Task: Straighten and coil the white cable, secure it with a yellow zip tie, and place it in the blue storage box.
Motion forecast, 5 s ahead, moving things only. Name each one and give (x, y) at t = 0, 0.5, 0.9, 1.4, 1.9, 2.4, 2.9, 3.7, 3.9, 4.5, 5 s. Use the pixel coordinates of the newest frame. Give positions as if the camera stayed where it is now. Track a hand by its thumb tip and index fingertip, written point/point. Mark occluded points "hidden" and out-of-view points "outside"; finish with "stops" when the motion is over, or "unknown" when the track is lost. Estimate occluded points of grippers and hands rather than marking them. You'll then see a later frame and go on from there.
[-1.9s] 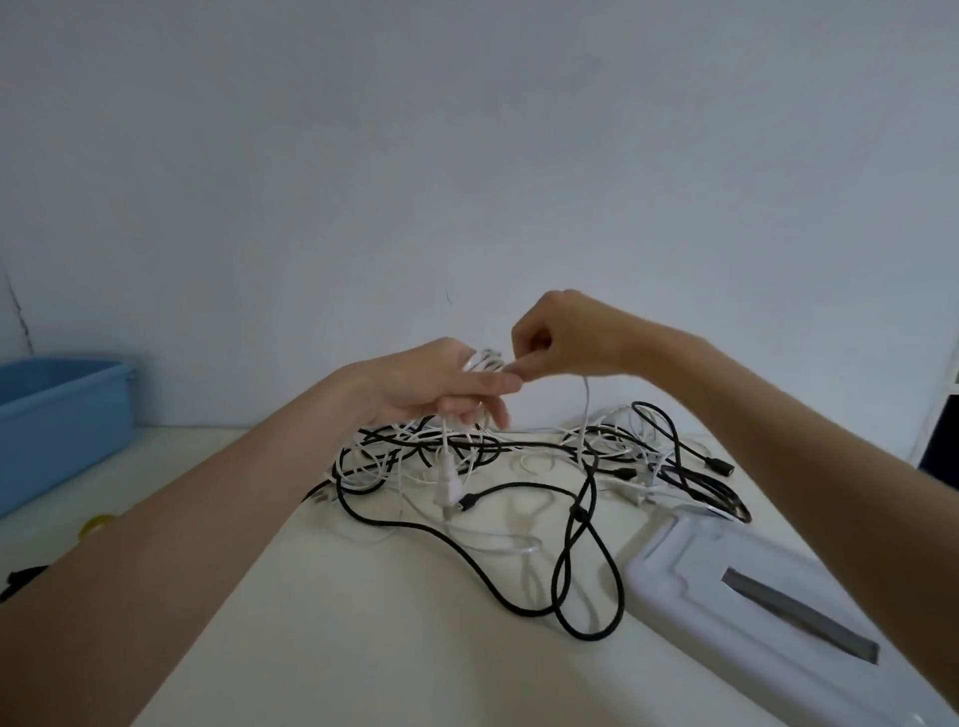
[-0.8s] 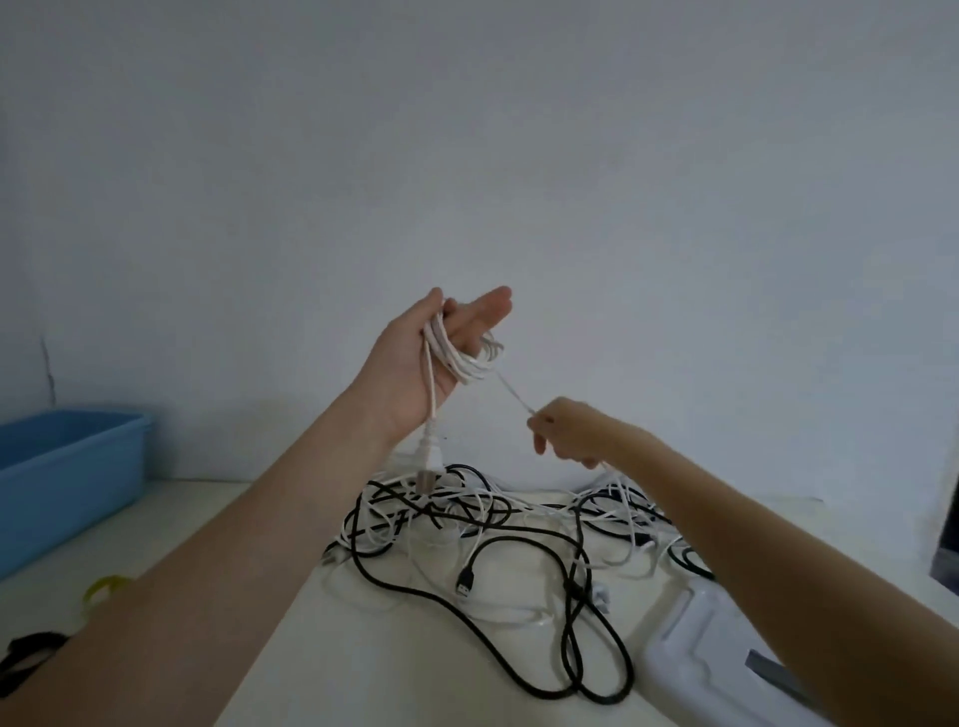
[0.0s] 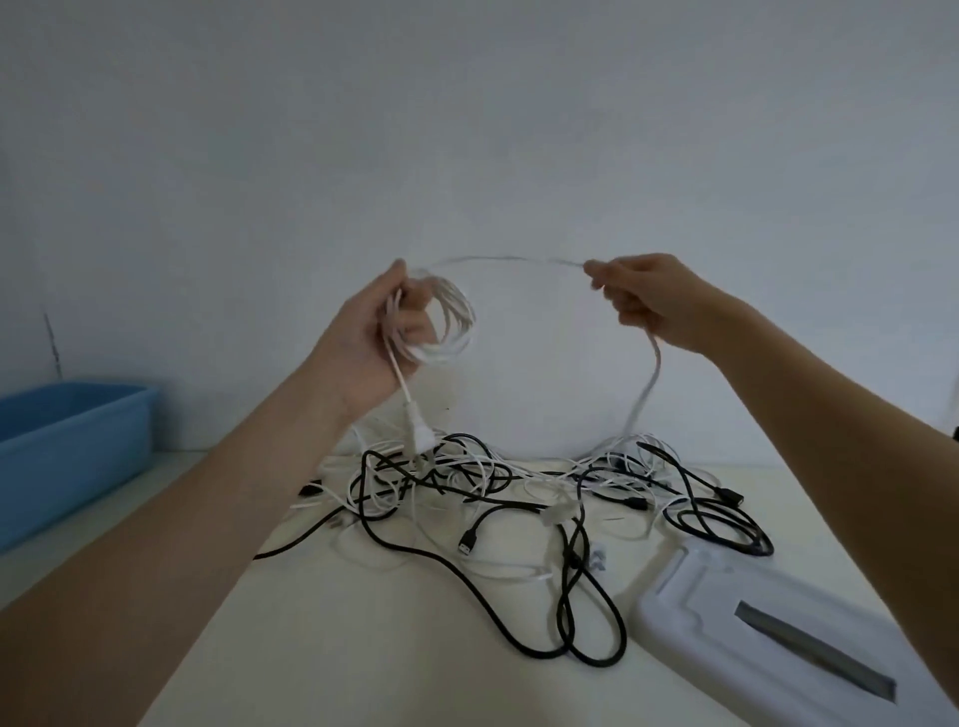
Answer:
white power cable: (430, 319) (463, 341) (493, 425) (500, 334) (462, 370) (542, 431) (510, 422) (135, 448) (94, 454) (242, 477) (377, 471)
yellow cable tie: (125, 553) (125, 553) (125, 553) (125, 553) (125, 553) (125, 553) (125, 553) (125, 553) (110, 555) (270, 438) (396, 410)
left hand: (412, 263)/(424, 283) (454, 270)/(507, 303) (549, 419)/(532, 445) (480, 282)/(498, 298) (460, 292)/(449, 308) (571, 401)/(573, 421) (512, 390)/(516, 409) (147, 377)/(136, 418) (101, 388)/(97, 430) (245, 416)/(257, 444) (391, 420)/(397, 434)
right hand: (584, 264)/(603, 284) (475, 434)/(484, 442) (503, 402)/(533, 395) (574, 330)/(622, 353) (528, 439)/(504, 441) (528, 363)/(528, 364) (532, 394)/(537, 404) (197, 553)/(178, 543) (146, 575)/(106, 544) (255, 431)/(233, 451) (398, 392)/(387, 414)

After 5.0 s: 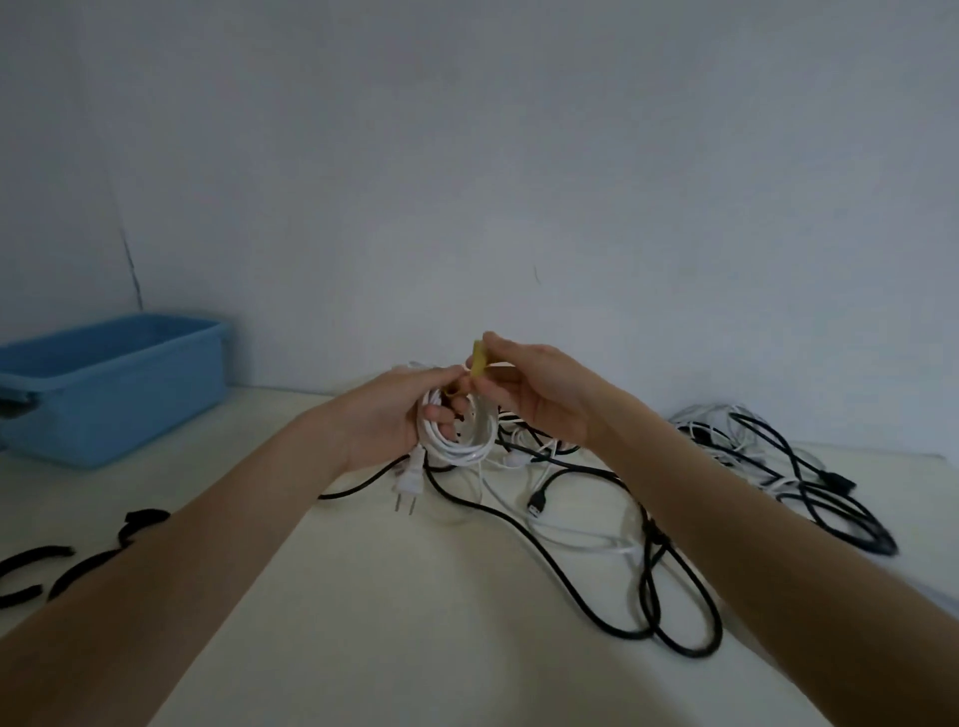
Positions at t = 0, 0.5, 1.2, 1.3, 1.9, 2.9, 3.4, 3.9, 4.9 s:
white power cable: (456, 423) (472, 420) (478, 439) (481, 442) (492, 420) (535, 430) (541, 424) (519, 414) (522, 435)
yellow cable tie: (478, 358) (507, 375) (495, 383) (495, 385) (519, 349) (564, 374) (560, 377) (518, 400) (531, 376)
left hand: (471, 369)/(479, 385) (482, 359)/(477, 383) (495, 383)/(490, 409) (511, 378)/(503, 422) (500, 356)/(502, 381) (556, 396)/(557, 388) (558, 378)/(555, 374) (526, 366)/(518, 372) (531, 394)/(535, 395)
right hand: (480, 339)/(468, 361) (499, 375)/(517, 378) (487, 395)/(485, 394) (487, 395)/(484, 393) (506, 365)/(508, 369) (545, 372)/(543, 373) (546, 380)/(545, 379) (523, 408)/(522, 373) (525, 379)/(518, 380)

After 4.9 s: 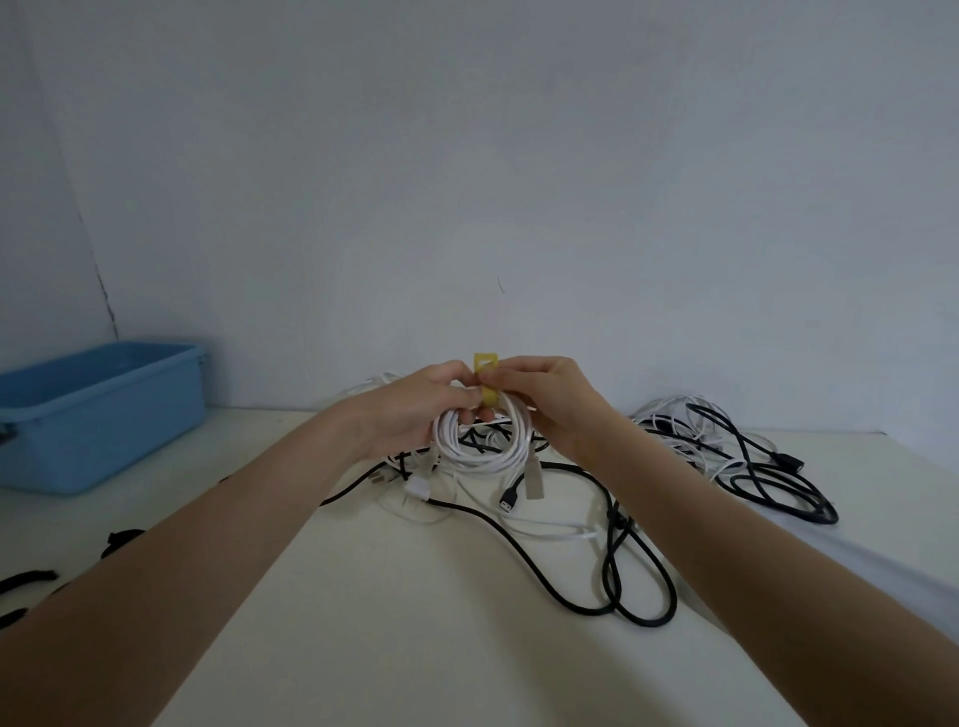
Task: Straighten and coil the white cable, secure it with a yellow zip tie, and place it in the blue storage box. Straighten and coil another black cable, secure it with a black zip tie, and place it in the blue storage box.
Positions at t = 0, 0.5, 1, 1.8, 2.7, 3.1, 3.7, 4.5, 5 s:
white power cable: (481, 433) (489, 418) (393, 402) (59, 340) hidden hidden hidden hidden hidden
yellow cable tie: (487, 378) (500, 376) (404, 364) (89, 324) hidden hidden hidden hidden hidden
black USB cable with ferrite beads: (602, 543) (602, 543) (602, 543) (602, 543) (602, 543) (602, 543) (602, 543) (593, 530) (597, 465)
thick black cable: (352, 486) (352, 486) (352, 486) (352, 486) (352, 486) (315, 515) (354, 359) (460, 387) (431, 490)
black looped cable tie: (123, 540) (123, 540) (123, 540) (123, 540) (123, 540) (158, 556) (228, 485) stops
black curved cable tie: (73, 586) (73, 586) (73, 586) (73, 586) (73, 586) (102, 604) (204, 504) stops
left hand: (488, 395)/(491, 395) (503, 379)/(495, 358) (407, 367)/(383, 354) (31, 326)/(21, 323) (183, 372)/(193, 380) (157, 573)/(168, 540) (317, 404)/(345, 399) (377, 416)/(380, 405) (438, 446)/(443, 443)
right hand: (481, 381)/(475, 382) (488, 364)/(486, 377) (403, 368)/(391, 382) (89, 337)/(90, 327) (229, 407)/(232, 418) (324, 518)/(312, 502) (369, 345)/(359, 350) (598, 442)/(621, 441) (629, 383)/(610, 375)

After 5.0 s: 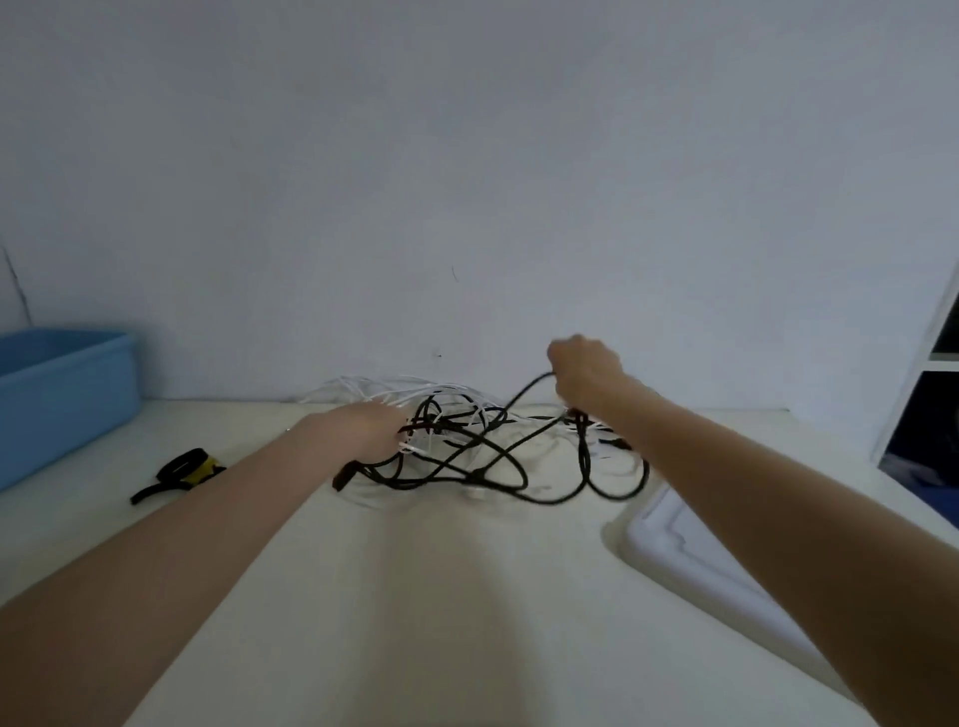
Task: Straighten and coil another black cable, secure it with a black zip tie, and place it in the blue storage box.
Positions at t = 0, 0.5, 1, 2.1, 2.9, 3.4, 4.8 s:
black USB cable with ferrite beads: (547, 442) (542, 196) (568, 234) (567, 371) (535, 212) (518, 334) (474, 377)
thick black cable: (390, 472) (500, 513) stops
left hand: (396, 429)/(401, 427) (539, 365)/(498, 329) (423, 339)/(408, 322) (445, 321)/(451, 325) (446, 275)/(450, 309) (446, 328)/(431, 357) (390, 329)/(404, 317)
right hand: (576, 365)/(558, 359) (623, 104)/(599, 97) (592, 145)/(580, 148) (644, 306)/(622, 309) (636, 213)/(623, 213) (607, 329)/(614, 328) (588, 249)/(557, 253)

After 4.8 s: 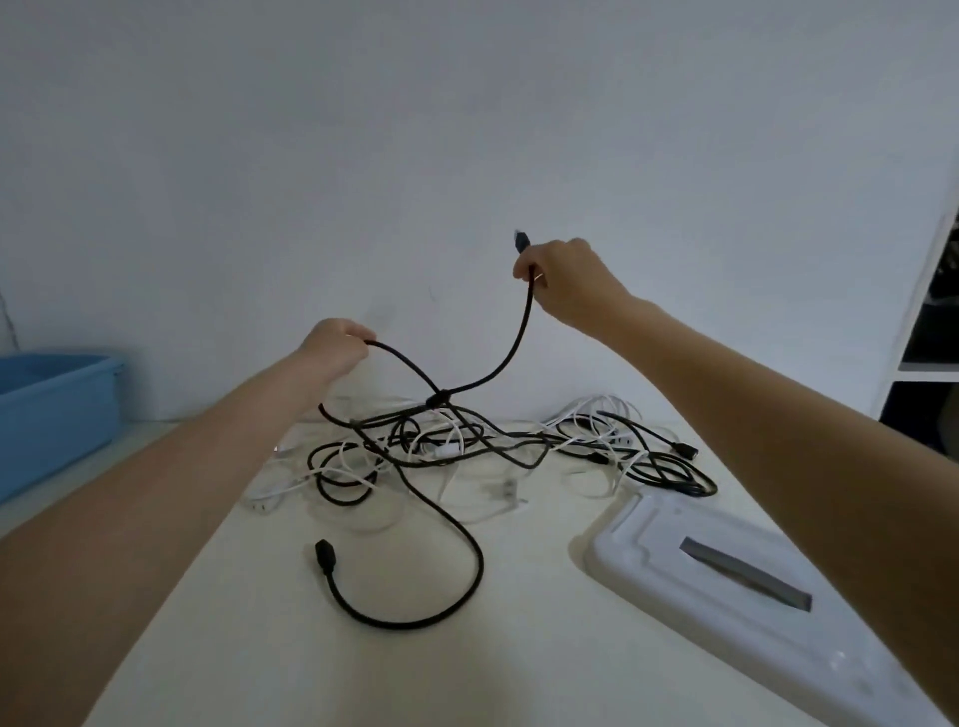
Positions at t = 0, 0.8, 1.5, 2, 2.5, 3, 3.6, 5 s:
black USB cable with ferrite beads: (442, 393) (458, 346) (440, 334) (439, 308) (454, 255) (516, 257) (437, 324) (464, 334)
left hand: (360, 348)/(375, 336) (384, 280)/(392, 290) (449, 293)/(459, 318) (382, 260)/(395, 283) (392, 202)/(393, 240) (444, 293)/(440, 326) (463, 240)/(455, 232) (487, 286)/(525, 315)
right hand: (546, 269)/(518, 273) (517, 313)/(557, 336) (443, 324)/(441, 323) (459, 297)/(462, 327) (513, 372)/(548, 368) (589, 249)/(568, 238) (487, 404)/(498, 411) (507, 298)/(525, 330)

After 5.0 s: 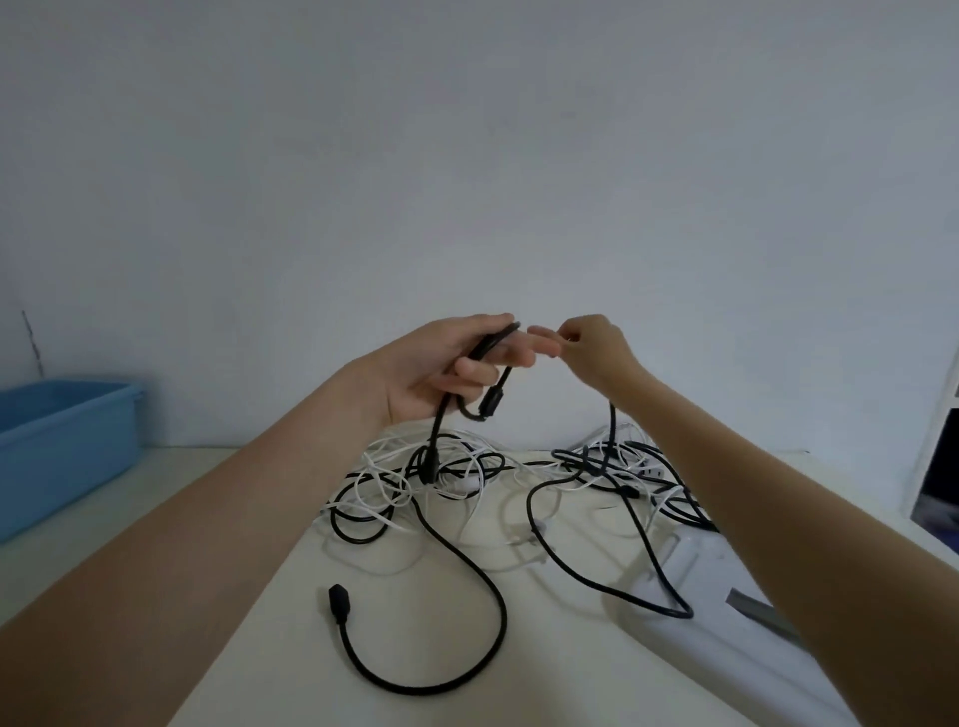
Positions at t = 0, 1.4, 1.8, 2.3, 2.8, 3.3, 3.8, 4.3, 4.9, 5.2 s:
black USB cable with ferrite beads: (487, 367) (501, 369) (512, 354) (470, 343) (411, 346) (431, 392) (464, 401) (427, 325) (497, 348) (501, 335)
left hand: (512, 320)/(553, 350) (511, 364)/(539, 400) (551, 293)/(602, 308) (503, 281)/(501, 286) (448, 344)/(444, 313) (465, 352)/(456, 379) (510, 388)/(519, 415) (472, 278)/(472, 255) (530, 280)/(585, 279) (493, 320)/(508, 327)
right hand: (532, 328)/(551, 362) (517, 334)/(542, 341) (542, 320)/(544, 380) (498, 408)/(496, 429) (566, 389)/(571, 398) (529, 334)/(540, 343) (509, 309)/(511, 329) (496, 443)/(502, 429) (505, 309)/(482, 369) (521, 315)/(534, 326)

